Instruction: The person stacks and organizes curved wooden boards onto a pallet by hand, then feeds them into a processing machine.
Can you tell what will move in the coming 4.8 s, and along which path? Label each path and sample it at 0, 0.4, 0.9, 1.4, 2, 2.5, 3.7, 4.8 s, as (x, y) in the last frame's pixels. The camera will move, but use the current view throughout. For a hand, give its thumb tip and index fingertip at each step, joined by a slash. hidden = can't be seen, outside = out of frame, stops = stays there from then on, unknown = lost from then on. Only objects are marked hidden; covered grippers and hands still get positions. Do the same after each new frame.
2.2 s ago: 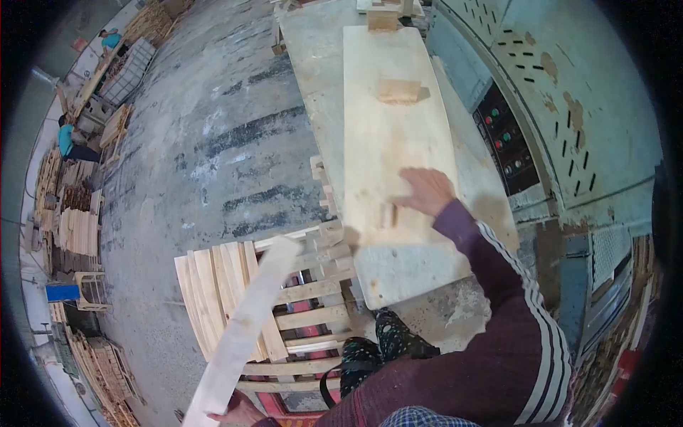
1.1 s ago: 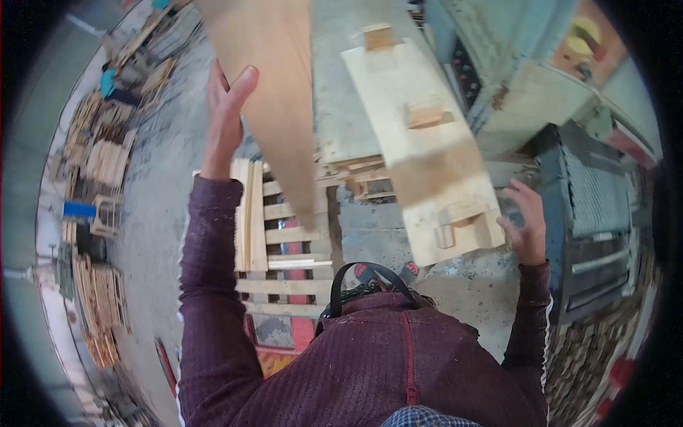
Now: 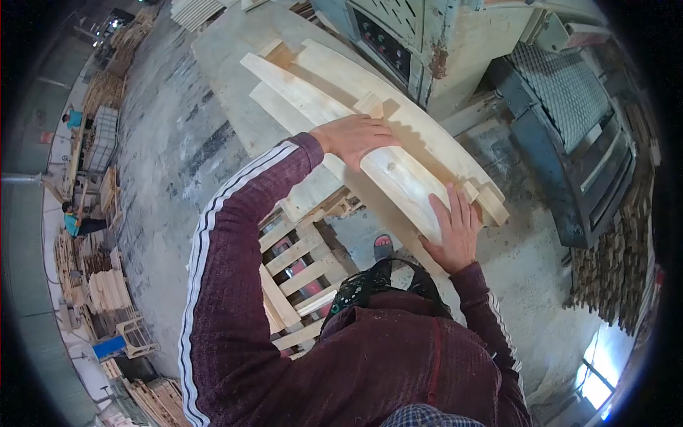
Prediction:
wooden jig panel with support blocks: (390, 130) (390, 130) (390, 130) (390, 150) (428, 228) (515, 288) (604, 233) (613, 203)
curved tapered wooden boards: (357, 144) (363, 141) (378, 139) (371, 151) (414, 241) (518, 295) (601, 232) (614, 202)
left hand: (362, 167)/(400, 142) (364, 169)/(397, 141) (358, 152)/(391, 123) (336, 136)/(309, 113) (342, 197)/(355, 195) (477, 291)/(478, 279) (598, 207)/(594, 206) (631, 188)/(617, 164)
right hand: (426, 238)/(435, 198) (431, 230)/(449, 194) (463, 221)/(477, 221) (470, 227)/(463, 229) (508, 319)/(504, 313) (552, 358)/(549, 350) (604, 322)/(600, 318) (617, 285)/(610, 279)

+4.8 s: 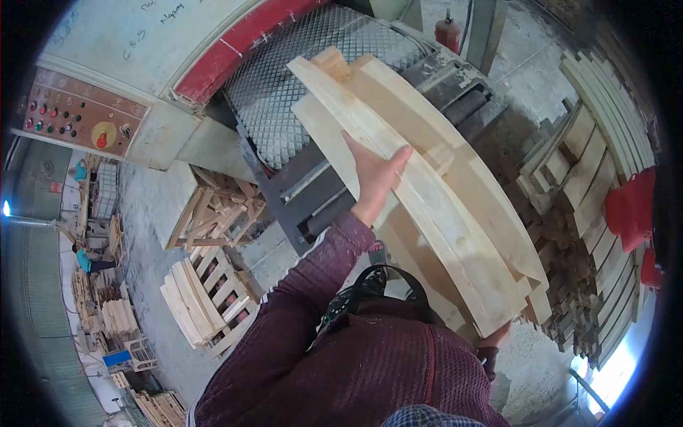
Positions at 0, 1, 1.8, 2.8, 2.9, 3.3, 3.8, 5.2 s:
wooden jig panel with support blocks: (427, 187) (369, 115) (369, 95) (338, 77) (335, 75) (327, 67) (311, 60) (232, 135)
curved tapered wooden boards: (411, 187) (350, 106) (335, 78) (317, 67) (313, 65) (308, 57) (298, 52) hidden
left hand: (407, 151)/(349, 131) (326, 79)/(295, 87) (400, 151)/(365, 132) (367, 130)/(321, 106) (364, 127)/(319, 104) (351, 110)/(321, 98) (342, 101)/(297, 85) (264, 341)/(264, 337)
right hand: (515, 313)/(505, 301) (469, 191)/(464, 184) (449, 96)/(439, 92) (402, 67)/(395, 69) (398, 62)/(390, 66) (385, 53)/(380, 59) (371, 43)/(363, 48) (314, 252)/(314, 250)

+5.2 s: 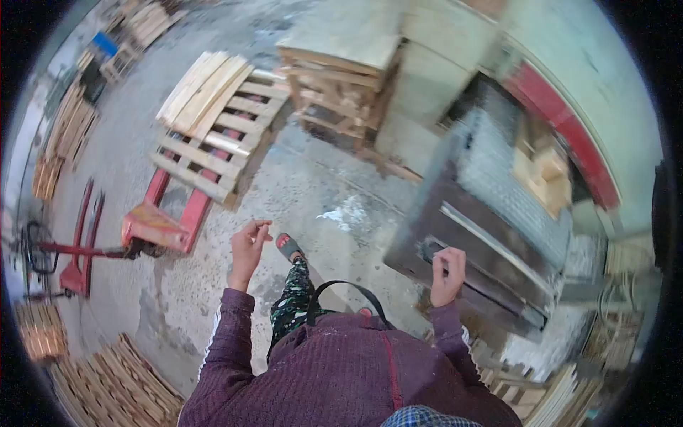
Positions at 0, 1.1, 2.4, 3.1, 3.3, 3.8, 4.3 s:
curved tapered wooden boards: (222, 101) (222, 101) (219, 84) outside outside outside outside
left hand: (266, 227)/(270, 223) (185, 105)/(184, 105) (166, 119)/(162, 119) (216, 25)/(211, 23) (209, 25)/(210, 26) (190, 28)/(192, 32) (224, 14)/(225, 21)
right hand: (437, 259)/(439, 257) (247, 28)/(249, 27) (227, 79)/(223, 87) (235, 5)/(232, 12) (228, 4)/(227, 13) outside outside

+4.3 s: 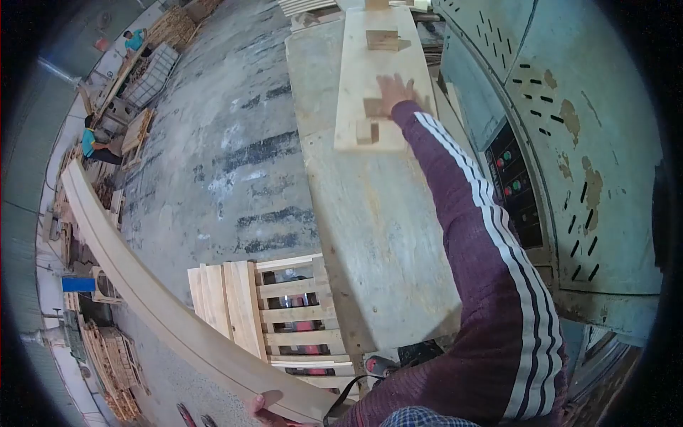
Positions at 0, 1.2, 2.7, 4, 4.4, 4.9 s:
wooden jig panel with support blocks: (382, 66) (456, 355) (454, 365) stops
curved tapered wooden boards: (165, 320) (429, 391) (465, 370) stops
left hand: (262, 397)/(261, 384) (413, 356)/(421, 349) (418, 375)/(410, 346) (208, 363)/(209, 359) (185, 316)/(188, 311) (174, 264)/(179, 261)
right hand: (382, 108)/(381, 79) (462, 390)/(463, 384) outside (334, 395)/(342, 388) (301, 367)/(311, 363) (251, 234)/(264, 235)

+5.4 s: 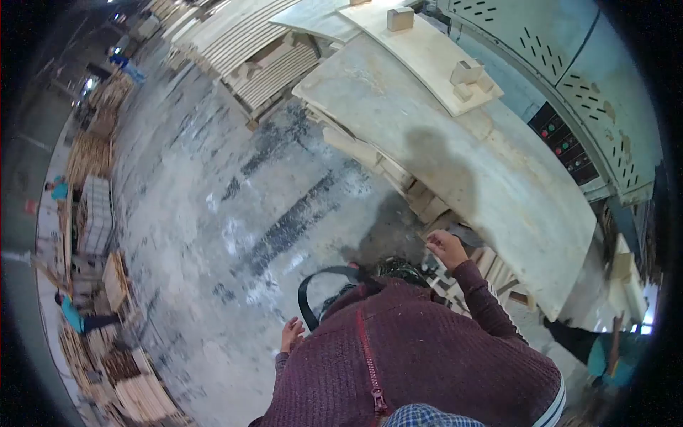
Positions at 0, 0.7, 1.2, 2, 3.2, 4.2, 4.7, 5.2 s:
wooden jig panel with support blocks: (422, 45) (422, 45) (418, 54) (457, 141) (521, 226) stops
curved tapered wooden boards: (393, 377) (393, 377) (393, 377) (393, 377) (393, 377) (499, 310) (520, 236) (519, 238)
left hand: (297, 321)/(292, 316) (311, 94)/(313, 88) (402, 16)/(398, 12) (454, 118)/(453, 99) (405, 368)/(408, 360) (466, 381)/(475, 367) (459, 105)/(463, 120) (460, 165)/(458, 176)
right hand: (429, 246)/(431, 240) (427, 125)/(432, 120) (389, 186)/(394, 187) (297, 284)/(301, 290) (334, 337)/(332, 336) (413, 392)/(427, 379) (563, 292)/(554, 280) (573, 279)/(561, 274)

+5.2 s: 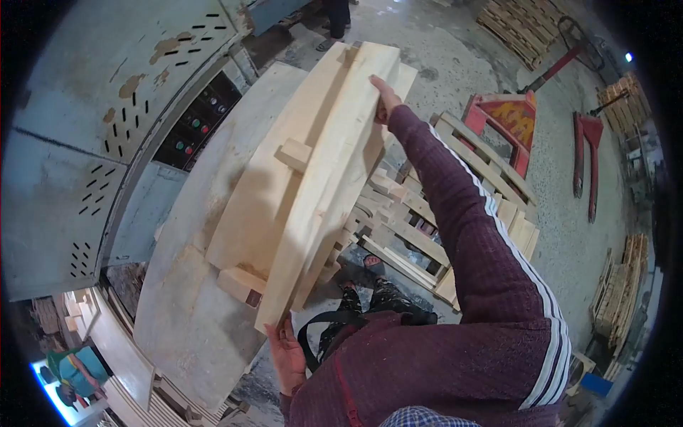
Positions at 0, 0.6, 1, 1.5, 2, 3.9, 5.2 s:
wooden jig panel with support blocks: (304, 176) (304, 176) (304, 176) (304, 176) (304, 176) (264, 115) (316, 142)
curved tapered wooden boards: (326, 176) (322, 186) (326, 194) (320, 185) (326, 167) (257, 107) (310, 123)
wooden jig panel with support blocks: hidden hidden (108, 347) (108, 347) (108, 347) (108, 347) (284, 310)
left hand: (264, 326)/(275, 313) (268, 324)/(273, 308) (279, 328)/(282, 316) (261, 307)/(251, 307) (252, 294)/(252, 286) (196, 222)/(187, 219) (311, 269)/(287, 264)
right hand: (372, 79)/(365, 96) (370, 67)/(356, 91) (378, 68)/(371, 85) (359, 78)/(353, 88) (350, 97)/(380, 86) (331, 70)/(330, 61) (438, 339)/(441, 332)

